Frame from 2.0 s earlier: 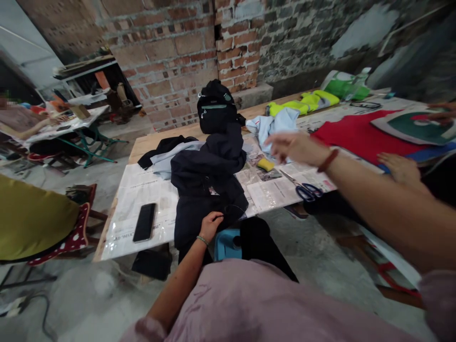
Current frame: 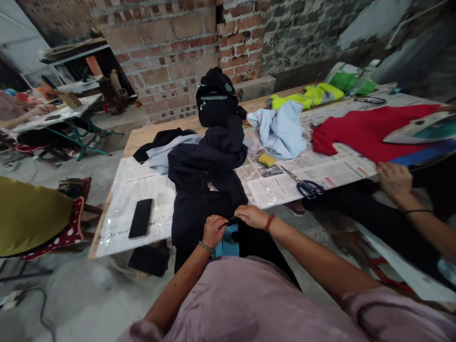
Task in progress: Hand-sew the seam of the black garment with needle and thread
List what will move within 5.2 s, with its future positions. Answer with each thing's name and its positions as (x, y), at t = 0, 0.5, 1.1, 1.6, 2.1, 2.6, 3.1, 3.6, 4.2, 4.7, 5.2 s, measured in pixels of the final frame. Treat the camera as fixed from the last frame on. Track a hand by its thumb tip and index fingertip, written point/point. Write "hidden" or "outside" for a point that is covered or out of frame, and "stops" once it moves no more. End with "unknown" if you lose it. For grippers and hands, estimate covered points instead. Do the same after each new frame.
sewing needle with thread: (233, 216) (233, 216) (230, 215) (225, 215) (225, 209) (226, 216) (227, 216) (227, 219) stops
right hand: (238, 216)/(235, 219) (238, 216)/(236, 219) (237, 217)/(234, 220) (233, 218)/(230, 220) (234, 201)/(230, 201) (228, 220)/(228, 223) (230, 222)/(230, 226) (230, 221)/(231, 226) (233, 225)/(232, 227) (226, 222)/(229, 228) (226, 224)/(229, 225)

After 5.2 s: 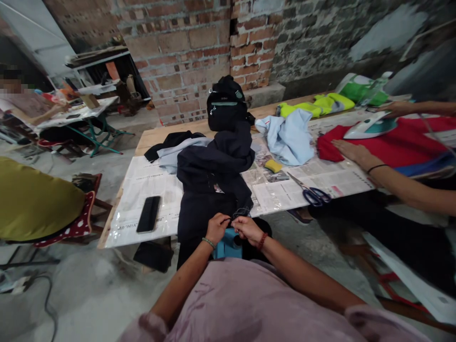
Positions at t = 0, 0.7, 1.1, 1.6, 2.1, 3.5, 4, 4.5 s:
sewing needle with thread: (231, 221) (227, 219) (235, 206) (222, 209) (249, 186) hidden hidden (386, 82)
right hand: (231, 224)/(234, 226) (235, 219)/(231, 217) (237, 206)/(236, 206) (234, 201)/(231, 202) (255, 191)/(247, 191) unknown

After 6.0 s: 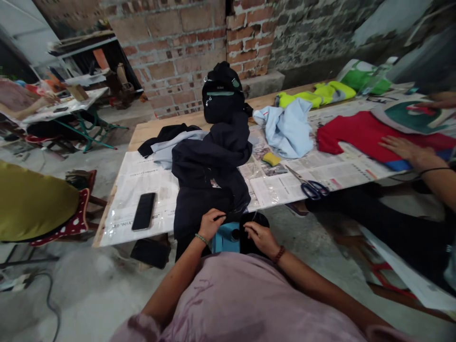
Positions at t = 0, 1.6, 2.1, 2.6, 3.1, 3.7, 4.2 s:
sewing needle with thread: (246, 228) hidden hidden hidden (245, 200) (244, 205) (245, 205)
left hand: (225, 217)/(227, 215) (226, 212)/(227, 211) (227, 214)/(228, 212) (221, 220)/(224, 218) (196, 219)/(202, 215) (178, 213)/(186, 210) (193, 214)/(199, 206)

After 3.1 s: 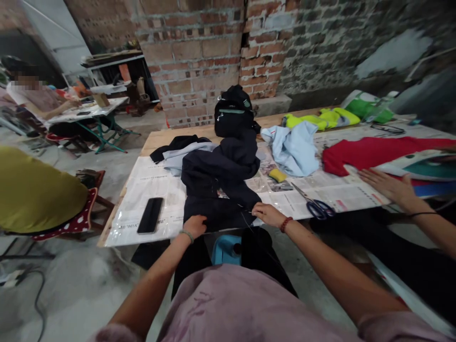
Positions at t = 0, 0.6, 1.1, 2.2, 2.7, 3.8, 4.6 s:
left hand: (202, 226)/(208, 223) (185, 219)/(193, 216) (201, 221)/(208, 213) (232, 218)/(234, 218) (232, 219)/(231, 218) (233, 225)/(230, 226) (229, 213)/(228, 215)
right hand: (254, 212)/(253, 217) (254, 220)/(249, 220) stops

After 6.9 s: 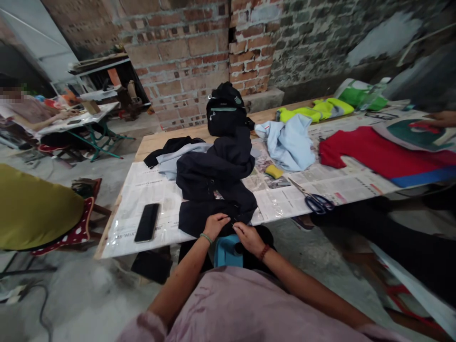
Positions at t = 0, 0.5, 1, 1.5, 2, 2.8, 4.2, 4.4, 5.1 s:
sewing needle with thread: (234, 224) (233, 223) (233, 222) (230, 222) (231, 223) (228, 218) (226, 215) (226, 214) (221, 198)
right hand: (234, 228)/(231, 229) (235, 225)/(232, 226) (235, 224)/(232, 227) (232, 222)/(229, 227) (240, 222)/(237, 221) (229, 215)/(230, 218) (228, 213)/(226, 213) (228, 212)/(227, 211) (226, 191)/(226, 192)

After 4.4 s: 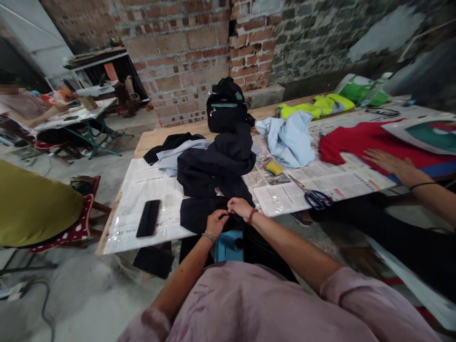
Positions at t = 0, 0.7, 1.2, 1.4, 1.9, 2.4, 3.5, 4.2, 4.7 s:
sewing needle with thread: (227, 210) (223, 194) (256, 165) (270, 155) (316, 126) (348, 102) (284, 155) (244, 215) (240, 208)
right hand: (230, 208)/(228, 207) (228, 187)/(228, 187) (260, 169)/(254, 166) (274, 160)/(268, 156) (317, 132)/(314, 127) (346, 103)/(346, 100) (287, 156)/(280, 152) (247, 218)/(244, 220) (243, 207)/(235, 200)

